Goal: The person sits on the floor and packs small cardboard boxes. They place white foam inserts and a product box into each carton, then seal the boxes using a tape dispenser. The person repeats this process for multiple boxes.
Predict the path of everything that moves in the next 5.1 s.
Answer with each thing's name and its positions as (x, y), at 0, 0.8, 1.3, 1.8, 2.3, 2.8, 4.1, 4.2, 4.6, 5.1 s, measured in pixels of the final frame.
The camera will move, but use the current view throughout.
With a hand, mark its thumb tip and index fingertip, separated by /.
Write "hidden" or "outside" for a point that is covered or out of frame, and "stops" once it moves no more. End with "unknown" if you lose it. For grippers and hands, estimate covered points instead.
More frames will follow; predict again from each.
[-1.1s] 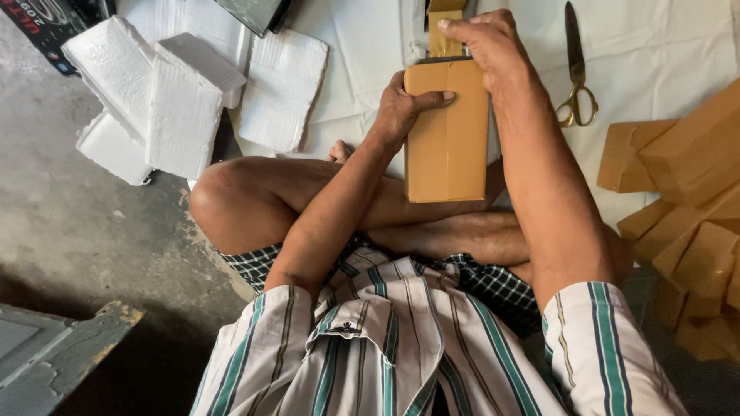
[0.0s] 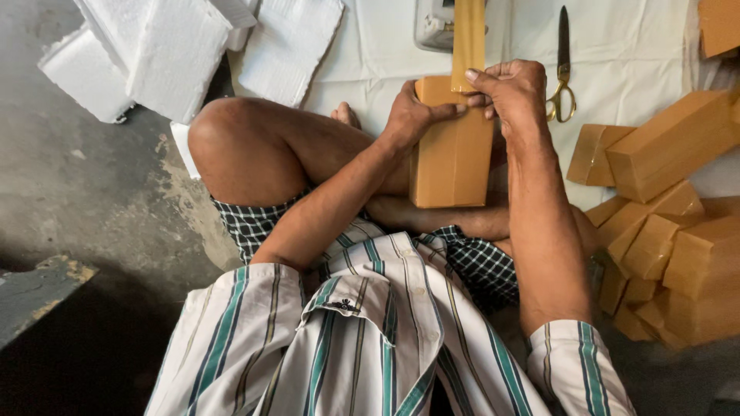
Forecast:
small brown cardboard box: (452, 143) (451, 143) (455, 144) (459, 141) (462, 138) (469, 122) (458, 100) (459, 102) (457, 105) (454, 107)
strip of brown packing tape: (468, 46) (468, 55) (465, 51) (470, 48) (474, 43) (487, 12) (469, 30) stops
left hand: (461, 109)/(434, 87) (464, 111)/(436, 85) (462, 110)/(435, 85) (467, 113)/(439, 86) (460, 101)/(444, 79) outside/(480, 2) (454, 117)/(443, 73) stops
right hand: (472, 73)/(481, 77) (468, 80)/(480, 86) (464, 92)/(513, 88) (478, 78)/(466, 79) (466, 93)/(487, 70) (472, 89)/(497, 54) (463, 40)/(485, 73) (468, 36)/(482, 71) (457, 114)/(479, 88) (458, 100)/(483, 93)

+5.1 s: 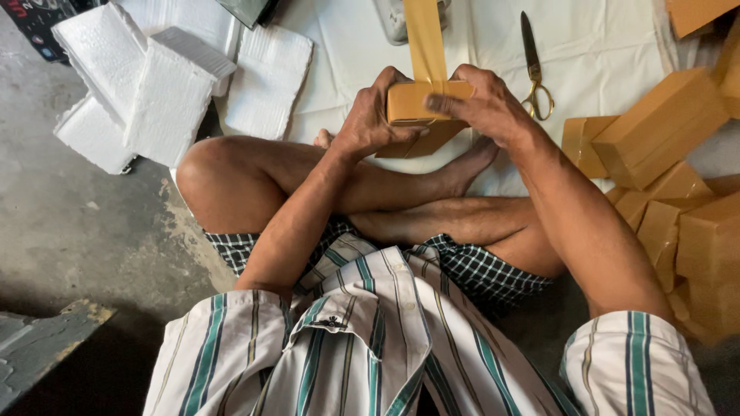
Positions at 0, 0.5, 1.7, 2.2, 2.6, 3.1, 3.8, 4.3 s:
small brown cardboard box: (425, 116) (430, 118) (433, 114) (422, 116) (425, 127) (430, 131) (415, 138) (416, 133)
strip of brown packing tape: (427, 44) (426, 33) (434, 16) (418, 32) (421, 51) (423, 56) (419, 73) (416, 92)
left hand: (426, 129)/(408, 88) (424, 133)/(410, 90) (382, 47)/(393, 47) (384, 69)/(410, 93) (391, 96)/(402, 102) (389, 65)/(394, 56) (401, 83)/(392, 90) (389, 57)/(382, 80)
right hand: (427, 108)/(455, 99) (447, 135)/(441, 86) (435, 140)/(445, 90) (423, 147)/(436, 100) (491, 94)/(461, 78) (459, 92)/(443, 102) (447, 134)/(439, 97) (445, 122)/(445, 96)

